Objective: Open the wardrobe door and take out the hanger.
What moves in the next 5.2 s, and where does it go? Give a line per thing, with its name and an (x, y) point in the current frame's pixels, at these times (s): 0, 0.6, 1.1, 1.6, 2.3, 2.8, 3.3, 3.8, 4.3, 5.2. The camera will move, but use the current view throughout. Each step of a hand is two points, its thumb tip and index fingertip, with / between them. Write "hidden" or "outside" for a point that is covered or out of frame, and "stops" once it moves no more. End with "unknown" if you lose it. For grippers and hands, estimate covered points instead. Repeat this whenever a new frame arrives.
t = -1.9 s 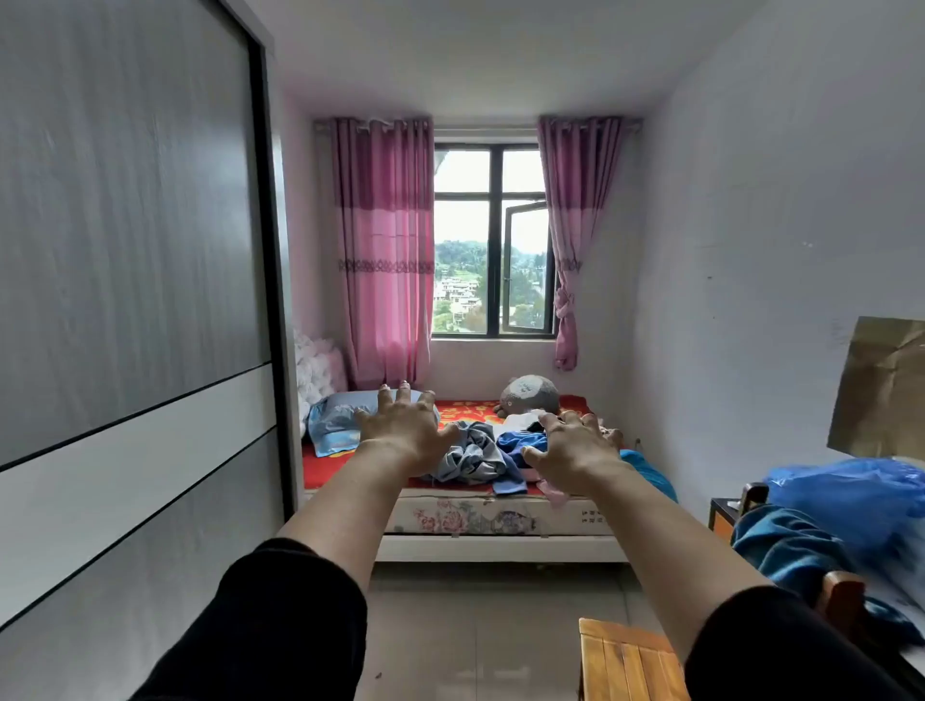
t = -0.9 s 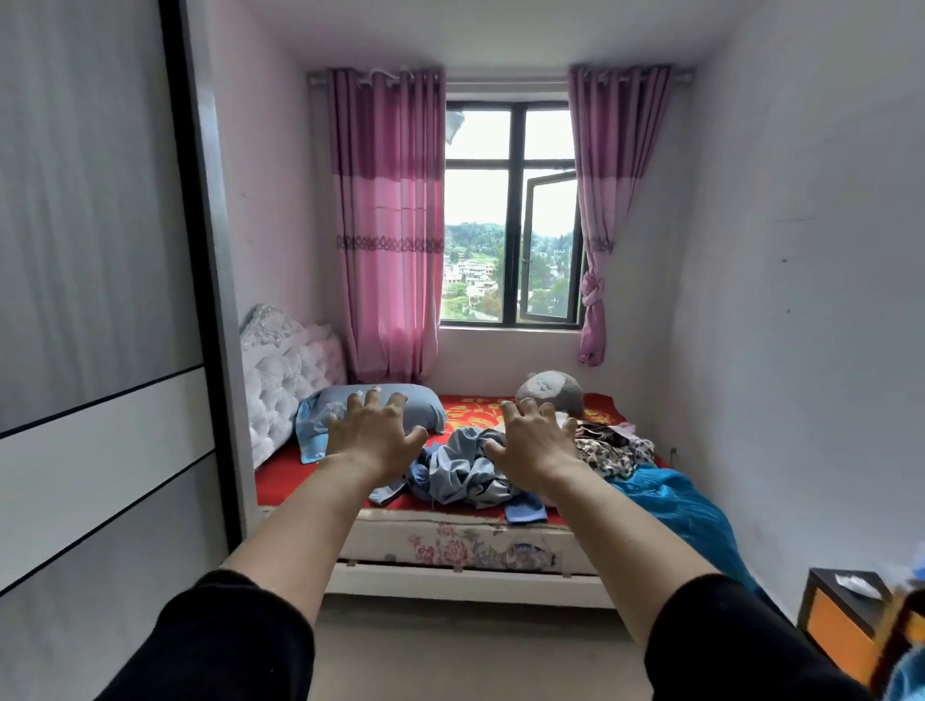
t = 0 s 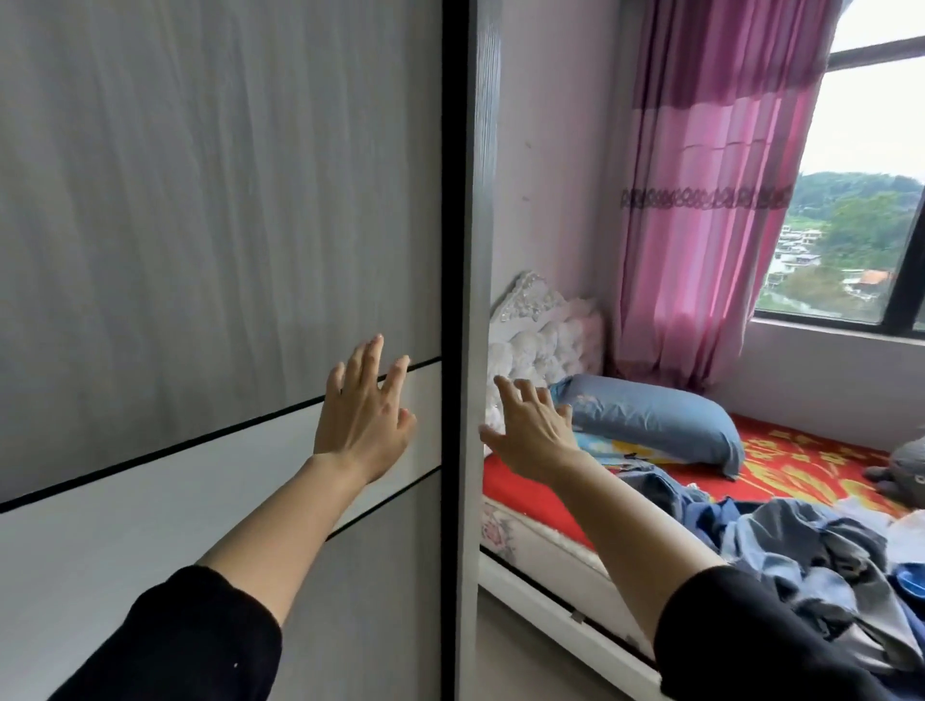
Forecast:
gray sliding wardrobe door with white stripe: (217, 332) (229, 327) (234, 336) (17, 347) outside hidden hidden hidden hidden hidden
left hand: (403, 400)/(400, 350) (336, 383)/(329, 328) (299, 387)/(302, 335) (155, 437)/(158, 362) outside unknown
right hand: (479, 421)/(498, 372) (383, 367)/(369, 304) (357, 369)/(345, 310) (242, 404)/(224, 332) outside outside unknown

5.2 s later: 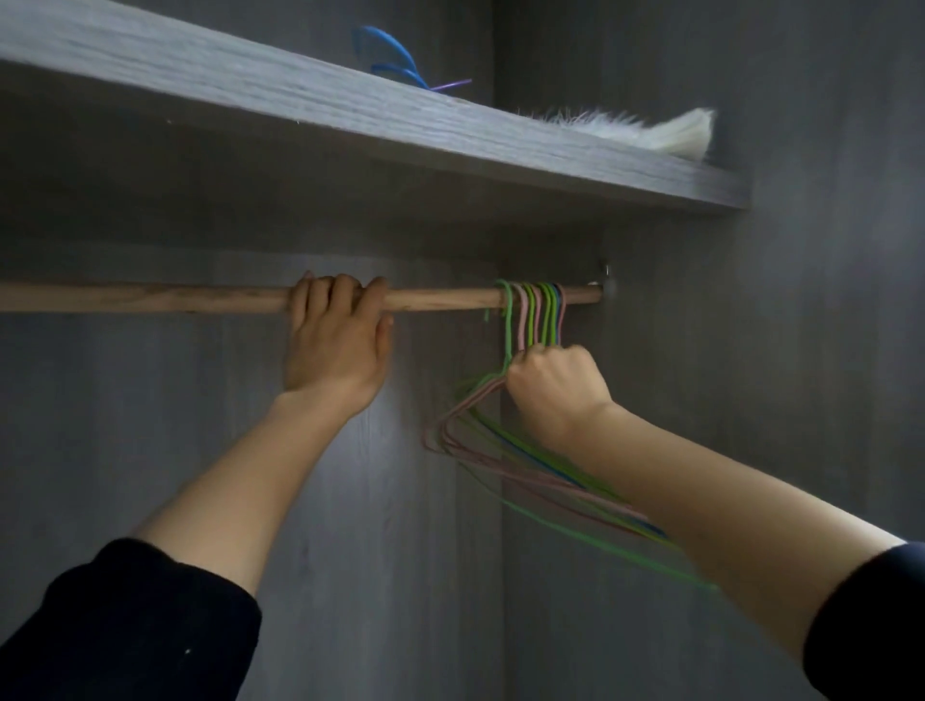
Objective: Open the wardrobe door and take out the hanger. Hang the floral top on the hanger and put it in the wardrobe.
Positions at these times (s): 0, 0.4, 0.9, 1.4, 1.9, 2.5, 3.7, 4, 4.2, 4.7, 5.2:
green wire hanger: (542, 455) (517, 455) (463, 461) (529, 489) outside hidden hidden hidden hidden hidden hidden
left hand: (385, 319)/(374, 293) (386, 321)/(375, 289) (372, 309)/(384, 265) (383, 341)/(372, 279) outside/(663, 663) unknown
right hand: (526, 379)/(520, 374) (475, 372)/(481, 377) (437, 366)/(429, 375) (476, 382)/(477, 404) outside unknown

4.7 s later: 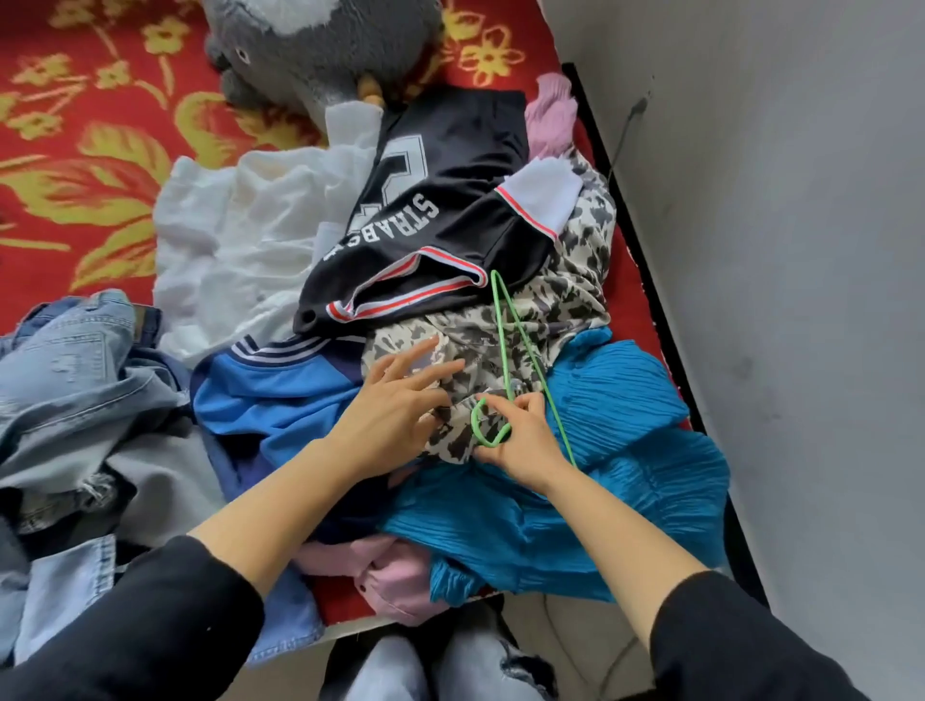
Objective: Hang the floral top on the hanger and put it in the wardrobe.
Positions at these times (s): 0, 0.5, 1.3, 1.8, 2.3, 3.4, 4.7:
green wire hanger: (523, 390) (542, 333) (573, 110) (496, 221) hidden outside (625, 320)
black and white floral top: (470, 361) (432, 337) (277, 326) (281, 362) (281, 322) (440, 345) (407, 392)
left hand: (432, 420)/(441, 418) (343, 299)/(339, 325) unknown
right hand: (469, 448)/(476, 404) (524, 275)/(529, 297) outside (296, 71)/(303, 97) unknown

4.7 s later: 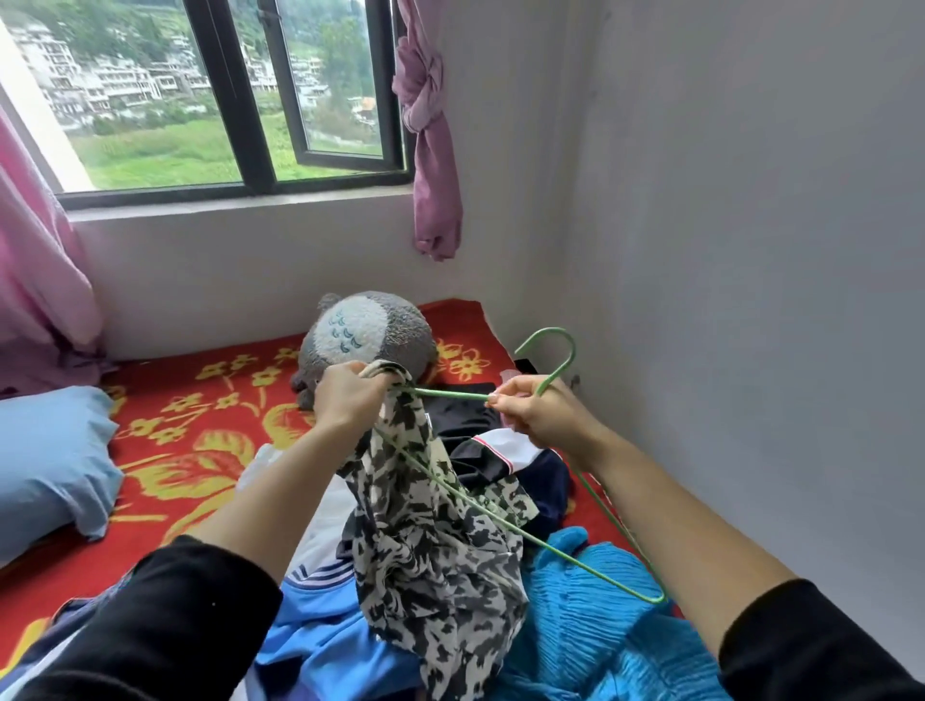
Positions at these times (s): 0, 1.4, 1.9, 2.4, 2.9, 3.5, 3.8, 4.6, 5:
green wire hanger: (520, 463) (458, 486) (434, 486) (409, 438) (388, 447) (412, 473) (424, 465) (438, 473) (433, 497)
black and white floral top: (434, 542) (410, 557) (417, 548) (431, 525) (424, 528) (407, 540) (404, 535) (406, 537) (409, 545)
left hand: (391, 374)/(388, 388) (384, 419)/(389, 424) (364, 416)/(378, 429) (345, 408)/(366, 396) (334, 422)/(367, 416) (365, 427)/(390, 407) (294, 439)/(313, 422) (284, 452)/(300, 458) (368, 432)/(384, 435)
right hand: (491, 403)/(493, 410) (443, 466)/(434, 452) (435, 470)/(449, 460) (569, 445)/(562, 446) (545, 433)/(538, 448) (434, 414)/(430, 433) (420, 395)/(438, 427) (443, 407)/(474, 417) (444, 430)/(459, 453)

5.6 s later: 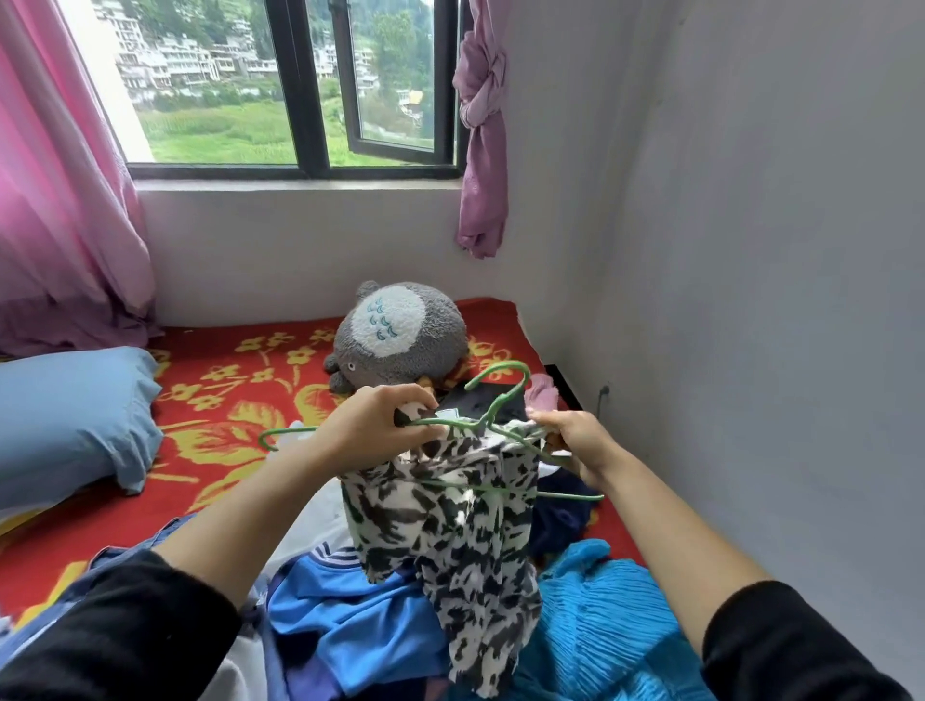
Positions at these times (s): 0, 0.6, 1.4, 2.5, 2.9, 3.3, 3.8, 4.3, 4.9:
green wire hanger: (448, 451) (440, 458) (371, 470) (319, 286) (238, 188) (120, 284) outside hidden hidden
black and white floral top: (462, 535) (463, 534) (460, 533) (396, 385) (287, 379) (218, 481) outside hidden hidden
left hand: (443, 430)/(440, 411) (403, 414)/(388, 434) (410, 419)/(384, 445) (338, 213)/(328, 169) (87, 114)/(100, 159) outside unknown
right hand: (525, 419)/(522, 431) (580, 459)/(579, 470) (582, 445)/(569, 454) (436, 229)/(445, 250) (412, 115)/(388, 107) outside/(68, 140) unknown

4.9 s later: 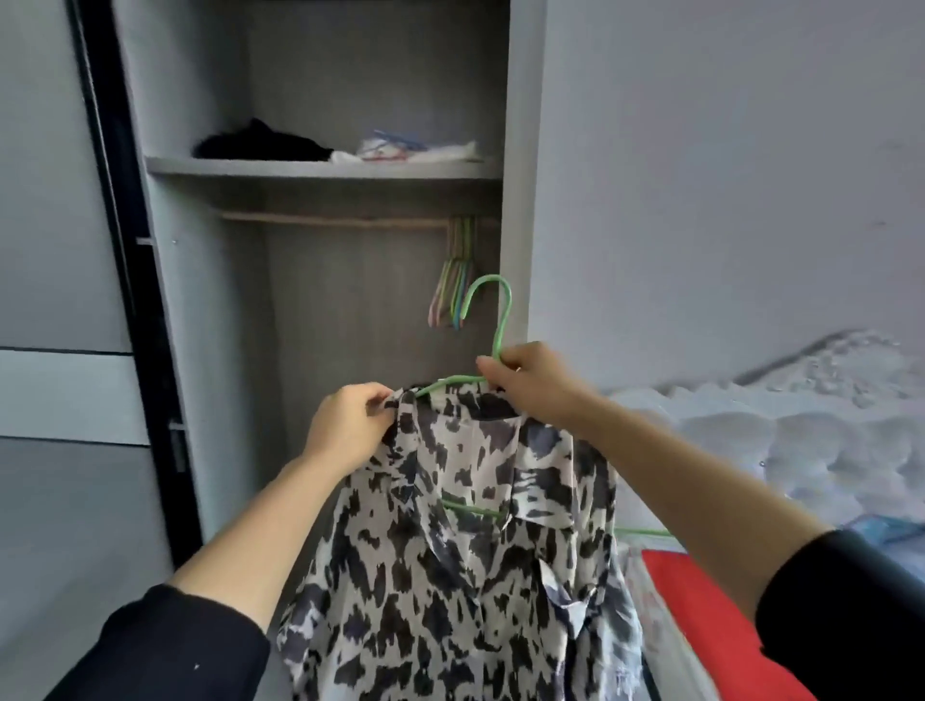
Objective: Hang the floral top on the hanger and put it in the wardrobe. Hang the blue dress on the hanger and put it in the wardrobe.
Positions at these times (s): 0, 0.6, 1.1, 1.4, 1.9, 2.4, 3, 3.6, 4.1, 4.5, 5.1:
green wire hanger: (484, 448) (364, 357) (294, 300) (278, 274) (229, 291) (210, 299) hidden hidden hidden hidden hidden
black and white floral top: (462, 556) (350, 406) (285, 324) (265, 297) (241, 299) (233, 310) (233, 310) hidden hidden hidden hidden
pale pink wire hanger: hidden hidden (477, 288) (477, 288) (477, 288) (477, 288) (477, 288) (473, 298) (450, 295) (439, 333) (440, 544)
left hand: (395, 403)/(402, 397) (307, 330)/(313, 320) (247, 263)/(248, 245) (233, 225)/(228, 204) (225, 202)/(228, 202) (243, 215)/(245, 207) (368, 227)/(374, 212) (370, 234)/(378, 218) (375, 237)/(378, 217) (374, 264)/(380, 244) (426, 454)/(440, 454)
right hand: (479, 354)/(497, 391) (340, 295)/(354, 315) (283, 251)/(290, 261) (267, 229)/(274, 231) (230, 240)/(242, 248) (263, 254)/(266, 256) (397, 258)/(402, 257) (438, 257)/(443, 255) (414, 244)/(422, 252) (400, 282)/(399, 292) (407, 468)/(399, 482)

